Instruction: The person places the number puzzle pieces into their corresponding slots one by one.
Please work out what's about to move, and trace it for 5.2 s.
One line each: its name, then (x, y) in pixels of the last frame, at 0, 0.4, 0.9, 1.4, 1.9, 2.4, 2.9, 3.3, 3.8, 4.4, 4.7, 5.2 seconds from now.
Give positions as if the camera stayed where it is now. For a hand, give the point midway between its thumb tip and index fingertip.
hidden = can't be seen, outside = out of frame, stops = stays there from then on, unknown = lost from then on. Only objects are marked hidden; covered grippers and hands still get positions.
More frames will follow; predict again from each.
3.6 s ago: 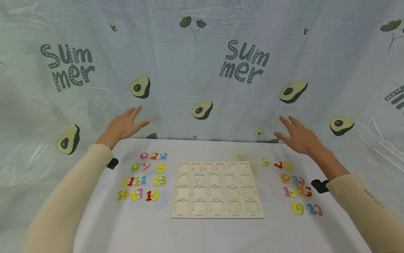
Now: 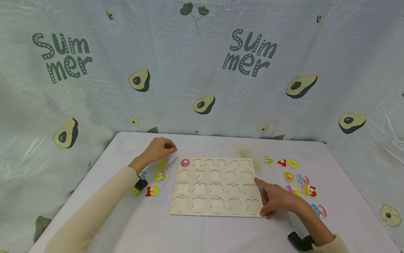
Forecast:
red-orange number 1 piece: hidden (154, 151) (155, 151) (161, 148) (188, 153) (198, 160) stops
left hand: (173, 150) (154, 148) (154, 151) (159, 147) (185, 154) (195, 160) (196, 164) (196, 163) (191, 153) (163, 147) (163, 150) (166, 149)

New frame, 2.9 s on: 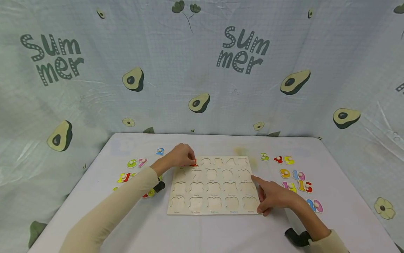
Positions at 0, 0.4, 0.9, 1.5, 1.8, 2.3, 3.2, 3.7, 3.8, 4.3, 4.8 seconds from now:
blue number 2 piece: (160, 151) (160, 151) (160, 151) (160, 151) (161, 150) (164, 150) (207, 159) stops
left hand: (192, 163) (192, 163) (187, 153) (158, 147) (158, 150) (162, 149) (204, 159) (205, 161) (205, 161) (193, 169) (176, 190)

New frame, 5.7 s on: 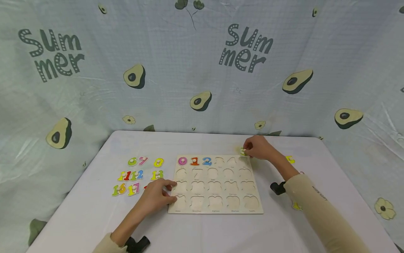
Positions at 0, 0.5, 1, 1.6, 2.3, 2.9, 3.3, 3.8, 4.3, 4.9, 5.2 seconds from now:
green number 3 piece: (243, 151) (218, 160) stops
red number 4 piece: (279, 159) (279, 159) (279, 159) (279, 159) (276, 156) (240, 157) (231, 161) stops
yellow number 5 piece: (290, 160) (290, 160) (290, 160) (290, 160) (290, 160) (290, 160) (290, 160) (290, 160) (290, 159) (289, 159) (271, 153)
right hand: (242, 151) (217, 159) (217, 160) (261, 149) (271, 156) (238, 156) (228, 161) (226, 162) (257, 151) (285, 159) (268, 153)

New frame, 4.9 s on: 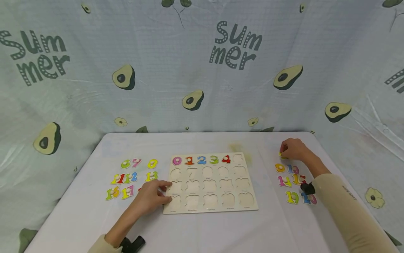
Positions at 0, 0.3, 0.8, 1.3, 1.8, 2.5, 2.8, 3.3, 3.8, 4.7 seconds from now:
yellow number 5 piece: (282, 155) (264, 149) (236, 159) stops
green number 6 piece: (126, 164) (126, 164) (126, 164) (126, 164) (126, 164) (126, 164) (125, 164) (133, 158) (176, 169) (177, 174)
left hand: (170, 192) (170, 192) (170, 192) (170, 193) (165, 184) (127, 162) (126, 163) (132, 157) (172, 169) (174, 174)
right hand: (278, 154) (262, 149) (234, 157) (234, 159) (233, 158) (246, 187) (246, 191) stops

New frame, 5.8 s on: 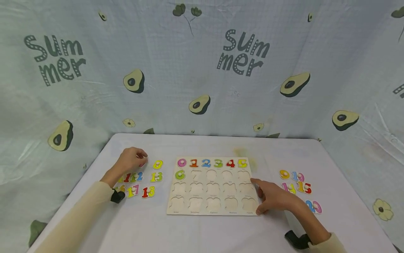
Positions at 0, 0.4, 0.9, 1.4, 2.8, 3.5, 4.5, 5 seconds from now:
pink number 7 piece: (143, 162) (143, 163) (148, 159) (178, 161) (197, 175) stops
yellow number 8 piece: (158, 164) (158, 164) (158, 164) (158, 164) (158, 164) (158, 164) (159, 164) (200, 167)
left hand: (145, 158) (143, 161) (148, 158) (177, 161) (197, 175) (190, 167) (158, 164) (197, 166)

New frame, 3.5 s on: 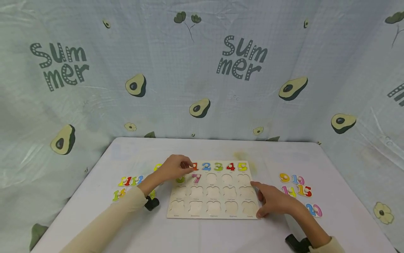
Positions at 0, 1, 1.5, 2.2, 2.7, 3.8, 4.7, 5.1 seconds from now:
yellow number 8 piece: (157, 167) (160, 167) (200, 170) (213, 178) stops
orange number 9 piece: (285, 178) (285, 178) (285, 178) (285, 178) hidden (279, 174) (226, 177) (227, 177)
left hand: (190, 169) (159, 167) (197, 169) (211, 178) (210, 178) (175, 188) stops

